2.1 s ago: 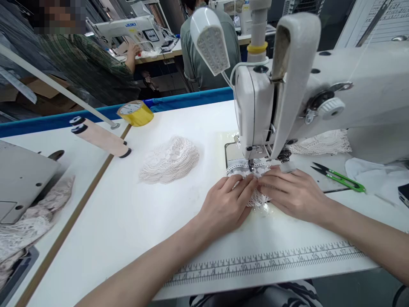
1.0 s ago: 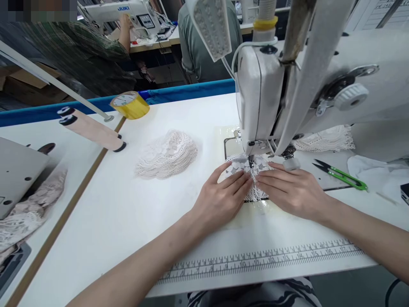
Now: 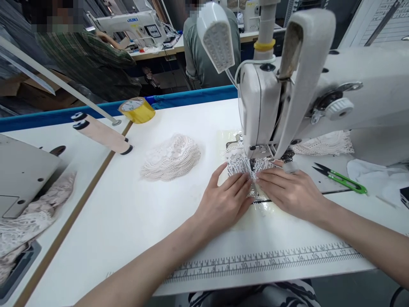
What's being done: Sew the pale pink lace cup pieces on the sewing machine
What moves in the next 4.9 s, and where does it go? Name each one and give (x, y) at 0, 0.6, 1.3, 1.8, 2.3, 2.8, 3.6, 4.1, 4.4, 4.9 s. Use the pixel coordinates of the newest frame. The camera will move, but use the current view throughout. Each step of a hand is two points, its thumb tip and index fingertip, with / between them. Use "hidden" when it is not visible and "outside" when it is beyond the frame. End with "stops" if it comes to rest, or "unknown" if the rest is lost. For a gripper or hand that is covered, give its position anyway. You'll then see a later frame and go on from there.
pale pink lace cup piece: (249, 167) (245, 160) (242, 159) (255, 200) (252, 201) (259, 207) (260, 213) (263, 217) (263, 221) (302, 263)
left hand: (253, 195)/(255, 180) (252, 187)/(252, 172) (252, 188)/(246, 174) (245, 187)/(238, 184) (242, 183)/(241, 185) (250, 197)/(251, 197) (247, 197)/(250, 202) (247, 198)/(251, 202) (250, 198)/(258, 196) (268, 219)/(270, 223)
right hand: (266, 184)/(258, 183) (261, 182)/(256, 175) (273, 178)/(256, 172) (276, 196)/(276, 215) (263, 192)/(256, 192) (262, 193)/(258, 183) (267, 200)/(255, 193) (267, 199)/(261, 198) (272, 211)/(263, 218) (278, 216)/(289, 228)

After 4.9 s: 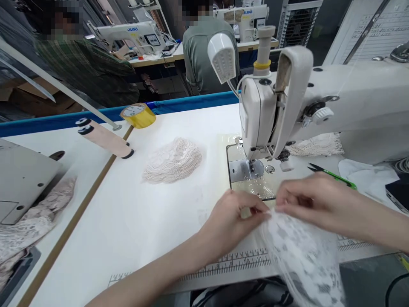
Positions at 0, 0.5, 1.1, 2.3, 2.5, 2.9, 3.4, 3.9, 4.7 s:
pale pink lace cup piece: (300, 252) (274, 200) (265, 188) (267, 185) (265, 181) (268, 175) (263, 174) (260, 175) (259, 173)
left hand: (268, 214)/(270, 219) (260, 201)/(263, 193) (260, 197)/(260, 181) (261, 193)/(257, 177) (260, 192)/(257, 178) (256, 179)/(259, 175) (252, 179)/(257, 182) (256, 194)/(259, 185) (252, 188)/(254, 181)
right hand: (278, 210)/(287, 221) (266, 177)/(260, 177) (264, 178)/(257, 167) (269, 174)/(260, 163) (268, 183)/(263, 173) (271, 174)/(265, 172) (268, 181)/(260, 180) (268, 182)/(260, 185) (263, 183)/(257, 175)

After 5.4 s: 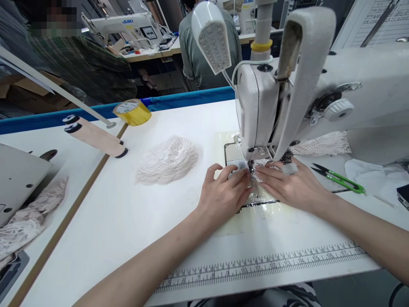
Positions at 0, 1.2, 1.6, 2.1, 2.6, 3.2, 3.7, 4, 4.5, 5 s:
pale pink lace cup piece: (259, 172) (263, 184) (242, 183) (230, 167) (231, 171) (229, 171) (235, 173) (246, 177) (249, 178) (250, 177)
left hand: (251, 185)/(252, 178) (248, 186)/(239, 185) (223, 174)/(229, 168) (251, 190)/(253, 176) (258, 199)/(257, 184) (255, 199)/(257, 183) (249, 188)/(250, 189) (255, 188)/(254, 175) (252, 179)/(255, 179) (254, 179)/(255, 182)
right hand: (263, 182)/(257, 172) (289, 165)/(277, 173) (283, 175)/(265, 177) (272, 189)/(255, 189) (279, 181)/(263, 183) (274, 182)/(261, 183) (261, 185)/(257, 182) (262, 175)/(261, 175) (263, 178)/(256, 172) (260, 175)/(261, 177)

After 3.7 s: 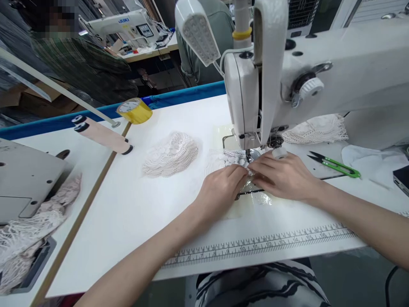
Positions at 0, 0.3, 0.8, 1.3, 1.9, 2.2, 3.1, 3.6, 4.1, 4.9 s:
pale pink lace cup piece: (231, 162) (243, 165) (245, 167) (246, 165) (232, 166) (230, 169) (231, 161) (232, 161) (230, 154) (224, 150)
left hand: (244, 175)/(246, 176) (252, 176)/(250, 164) (248, 167)/(252, 168) (250, 167)/(251, 170) (247, 184)/(254, 176) (246, 186)/(253, 175) (244, 174)/(253, 166) (245, 181)/(253, 174) (246, 177)/(249, 167) (239, 168)/(242, 158)
right hand: (257, 173)/(253, 170) (256, 162)/(257, 164) (258, 166)/(252, 161) (255, 163)/(256, 166) (259, 178)/(258, 181) (258, 180)/(260, 184) (257, 174)/(256, 173) (273, 168)/(255, 170) (269, 165)/(253, 163) (268, 164)/(256, 160)

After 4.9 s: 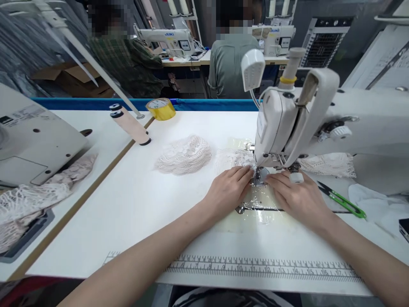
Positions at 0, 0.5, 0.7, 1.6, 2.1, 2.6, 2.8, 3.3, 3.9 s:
pale pink lace cup piece: (238, 162) (239, 207) (204, 228) (162, 172) (185, 152) stops
pale pink lace cup piece: hidden hidden hidden hidden hidden hidden (332, 162) (334, 162) (290, 186)
left hand: (249, 183)/(254, 173) (230, 199)/(229, 205) (190, 230)/(196, 218) (144, 166)/(144, 173) (175, 136)/(173, 146) (162, 142)/(169, 140) (189, 178)/(197, 174) (254, 197)/(259, 196) (257, 210)/(269, 191)
right hand: (279, 185)/(267, 178) (241, 212)/(235, 194) (213, 212)/(222, 223) (169, 172)/(175, 177) (199, 141)/(200, 145) (210, 172)/(203, 168) (259, 194)/(253, 194) (314, 161)/(312, 165) (286, 192)/(286, 195)

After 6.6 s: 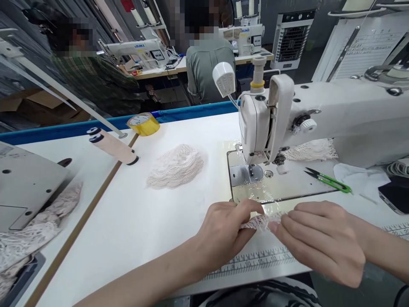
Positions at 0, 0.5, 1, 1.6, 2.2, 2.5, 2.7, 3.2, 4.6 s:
pale pink lace cup piece: (261, 225) (262, 223) (262, 232) (270, 236) (257, 207) (259, 201) (259, 195) (260, 189) (256, 178)
left hand: (249, 218)/(261, 218) (249, 218)/(264, 210) (248, 224)/(256, 223) (249, 227)/(265, 222) (254, 198)/(250, 184) (258, 205)/(260, 193) (258, 203)/(260, 189) (260, 200)/(258, 184) (259, 209)/(257, 197)
right hand: (278, 243)/(276, 243) (273, 251)/(270, 235) (270, 251)/(269, 239) (275, 261)/(272, 247) (257, 185)/(256, 189) (259, 178)/(259, 181) (267, 179)/(262, 177) (268, 181)/(258, 175) (271, 188)/(268, 186)

